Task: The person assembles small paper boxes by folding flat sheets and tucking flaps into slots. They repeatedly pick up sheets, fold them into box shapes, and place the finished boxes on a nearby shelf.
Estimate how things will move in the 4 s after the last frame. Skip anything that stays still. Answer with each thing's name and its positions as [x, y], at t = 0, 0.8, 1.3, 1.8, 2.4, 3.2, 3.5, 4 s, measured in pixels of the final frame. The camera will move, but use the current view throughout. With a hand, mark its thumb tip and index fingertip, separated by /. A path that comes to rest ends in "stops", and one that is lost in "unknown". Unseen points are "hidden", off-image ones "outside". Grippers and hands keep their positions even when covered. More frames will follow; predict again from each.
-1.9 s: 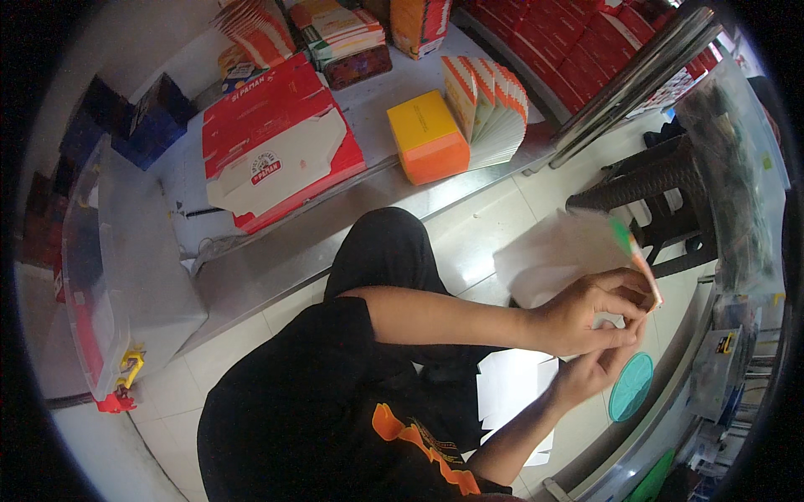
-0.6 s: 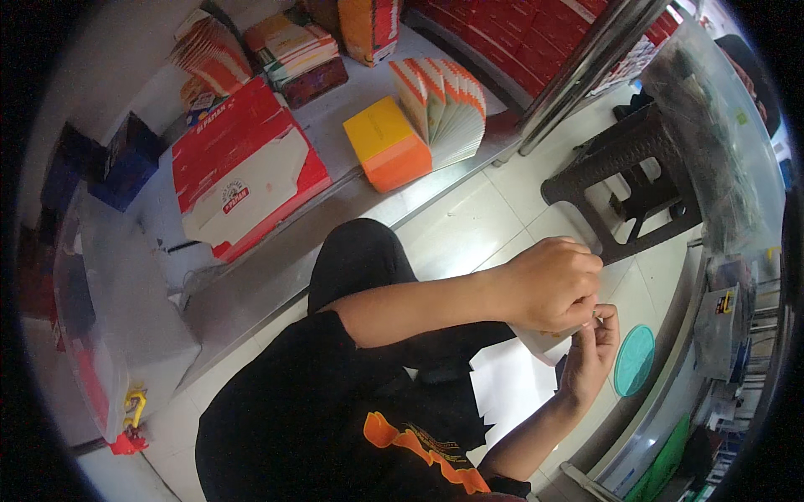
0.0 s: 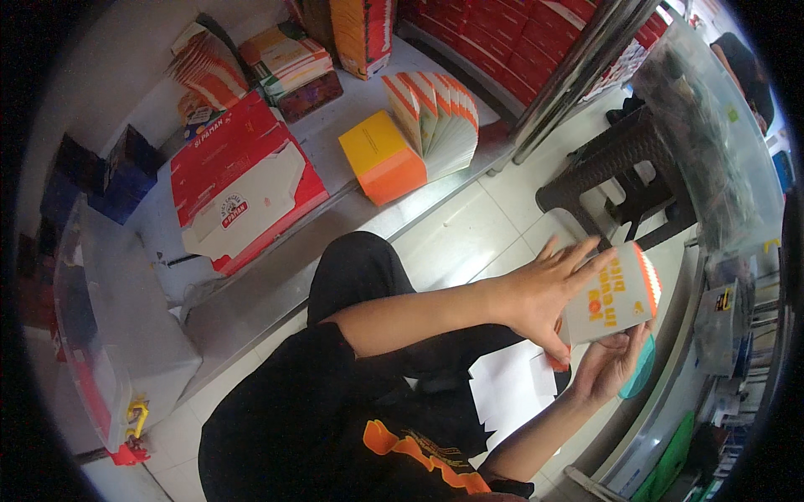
yellow, orange and green paper box: [590, 299] [590, 234] [590, 248] [591, 256] [581, 279] [579, 285] [564, 255] [549, 262]
left hand: [569, 346]/[612, 246] [587, 271]/[577, 173] [587, 276]/[580, 198] [587, 280]/[583, 204] [583, 324]/[598, 223] [605, 332]/[608, 316] [601, 281]/[597, 281] [600, 303]/[601, 299]
right hand: [644, 328]/[650, 302] [577, 306]/[584, 296] [574, 300]/[584, 287] [569, 306]/[571, 307] [578, 313]/[593, 303] [633, 335]/[632, 335] [601, 313]/[618, 297] [596, 310]/[610, 295]

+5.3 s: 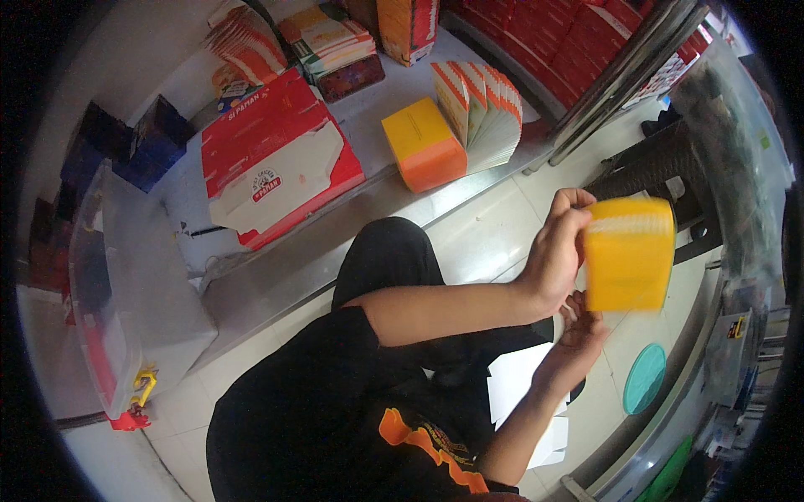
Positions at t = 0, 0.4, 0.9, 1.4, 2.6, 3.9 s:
yellow, orange and green paper box: [624, 256] [649, 313] [628, 302] [446, 268] [437, 109] [453, 142]
left hand: [583, 210]/[592, 202] [639, 303]/[659, 218] [624, 303]/[644, 263] [443, 253]/[447, 213] [428, 152]/[426, 91] [486, 152]/[454, 86]
right hand: [591, 316]/[591, 290] [678, 343]/[678, 321] [647, 307]/[644, 283] [452, 274]/[467, 210] [447, 111]/[465, 91] [503, 314]/[520, 293]

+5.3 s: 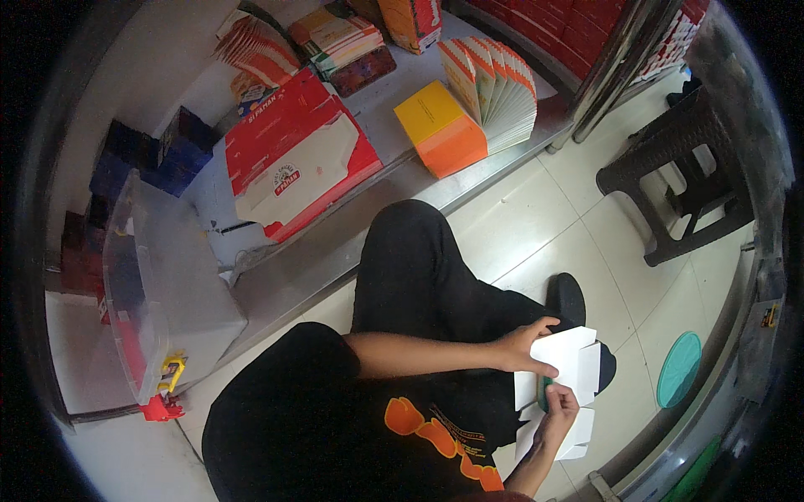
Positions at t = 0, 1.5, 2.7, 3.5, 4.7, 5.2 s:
yellow, orange and green paper box: [563, 383] [592, 348] [645, 243] [568, 261] [603, 227] [602, 257]
left hand: [551, 374]/[556, 322] [640, 328]/[643, 312] [625, 335]/[619, 324] [571, 261]/[578, 241] [595, 266]/[598, 228] [591, 263]/[600, 230]
right hand: [550, 388]/[550, 387] [629, 369]/[640, 366] [670, 326]/[678, 312] [612, 290]/[613, 277] [605, 296]/[612, 292] [617, 302]/[621, 297]

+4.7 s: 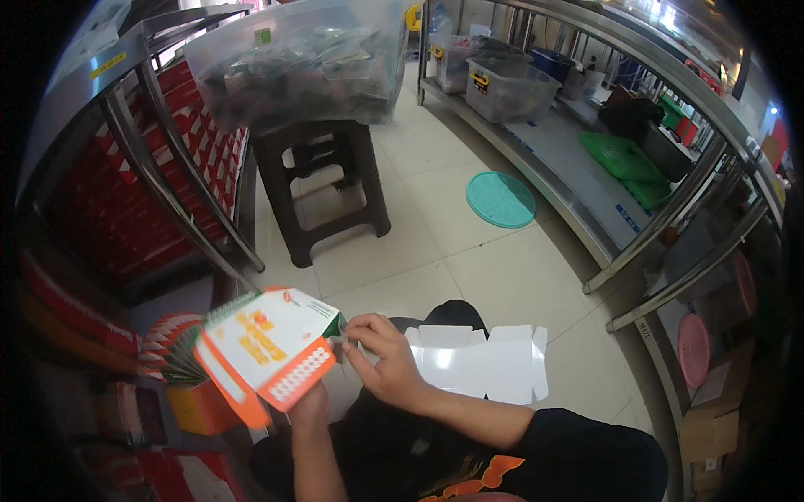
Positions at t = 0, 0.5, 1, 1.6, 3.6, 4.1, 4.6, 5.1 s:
yellow, orange and green paper box: [274, 351] [291, 368] [281, 342] [280, 357] [382, 416] [376, 398] [335, 363] [292, 332]
left hand: [322, 347]/[297, 328] [310, 360]/[292, 335] [326, 346]/[308, 332] [333, 349]/[313, 333] [323, 363]/[315, 348] [327, 347]/[312, 341] [345, 345]/[342, 339] [323, 337]/[311, 328]
right hand: [348, 345]/[349, 336] [354, 338]/[353, 332] [349, 350]/[349, 346] [353, 347]/[357, 340] [354, 371]/[366, 371] [377, 336]/[372, 337] [365, 335]/[357, 328] [359, 359]/[347, 317]

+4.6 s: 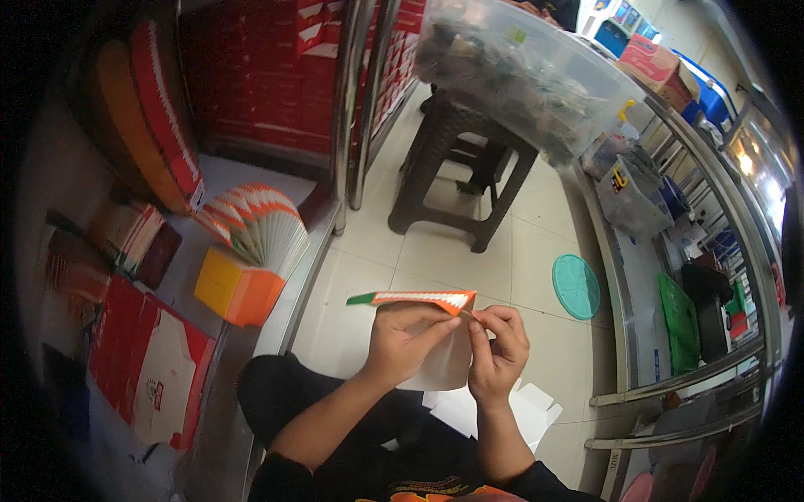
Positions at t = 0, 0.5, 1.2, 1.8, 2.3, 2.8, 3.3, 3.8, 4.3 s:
yellow, orange and green paper box: [430, 333] [407, 283] [457, 341] [455, 334] [450, 277] [434, 284] [435, 287] [437, 295] [446, 306]
left hand: [452, 323]/[451, 317] [443, 305]/[436, 292] [454, 315]/[445, 314] [483, 341]/[467, 299] [461, 319]/[405, 232] [456, 307]/[418, 235] [455, 305]/[408, 231] [463, 315]/[430, 251] [478, 319]/[434, 257]
right hand: [472, 325]/[472, 315] [442, 341]/[466, 302] [473, 321]/[473, 314] [485, 315]/[471, 291] [498, 292]/[495, 273] [468, 314]/[470, 299] [464, 315]/[463, 301] [472, 314]/[471, 313] [476, 321]/[478, 317]

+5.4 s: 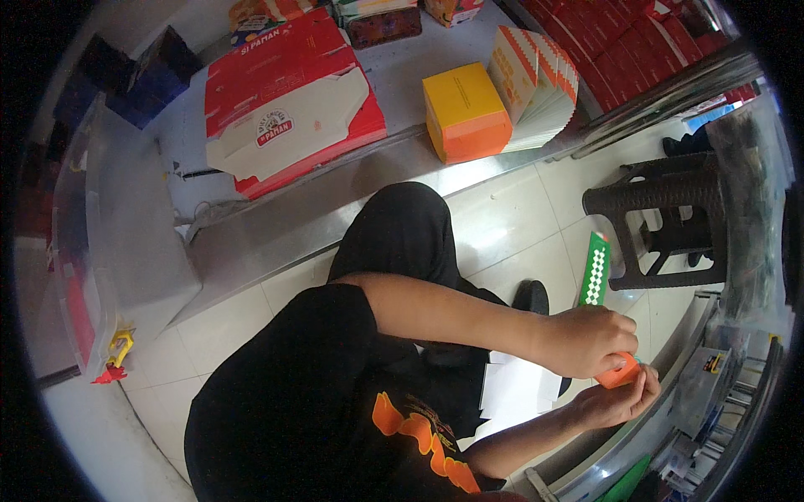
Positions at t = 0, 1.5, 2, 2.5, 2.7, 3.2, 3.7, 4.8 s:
yellow, orange and green paper box: [601, 320] [603, 271] [600, 294] [589, 308] [581, 304] [579, 283] [615, 288] [420, 201]
left hand: [616, 372]/[617, 359] [634, 327]/[632, 319] [633, 335]/[630, 336] [617, 345]/[611, 344] [614, 349]/[615, 341] [613, 356]/[611, 356] [585, 196]/[602, 215] [400, 172]/[410, 147]
right hand: [647, 375]/[644, 375] [586, 328]/[626, 321] [624, 332]/[650, 327] [604, 344]/[638, 332] [596, 336]/[626, 327] [596, 343]/[617, 328] [597, 335]/[580, 288] [447, 212]/[479, 153]

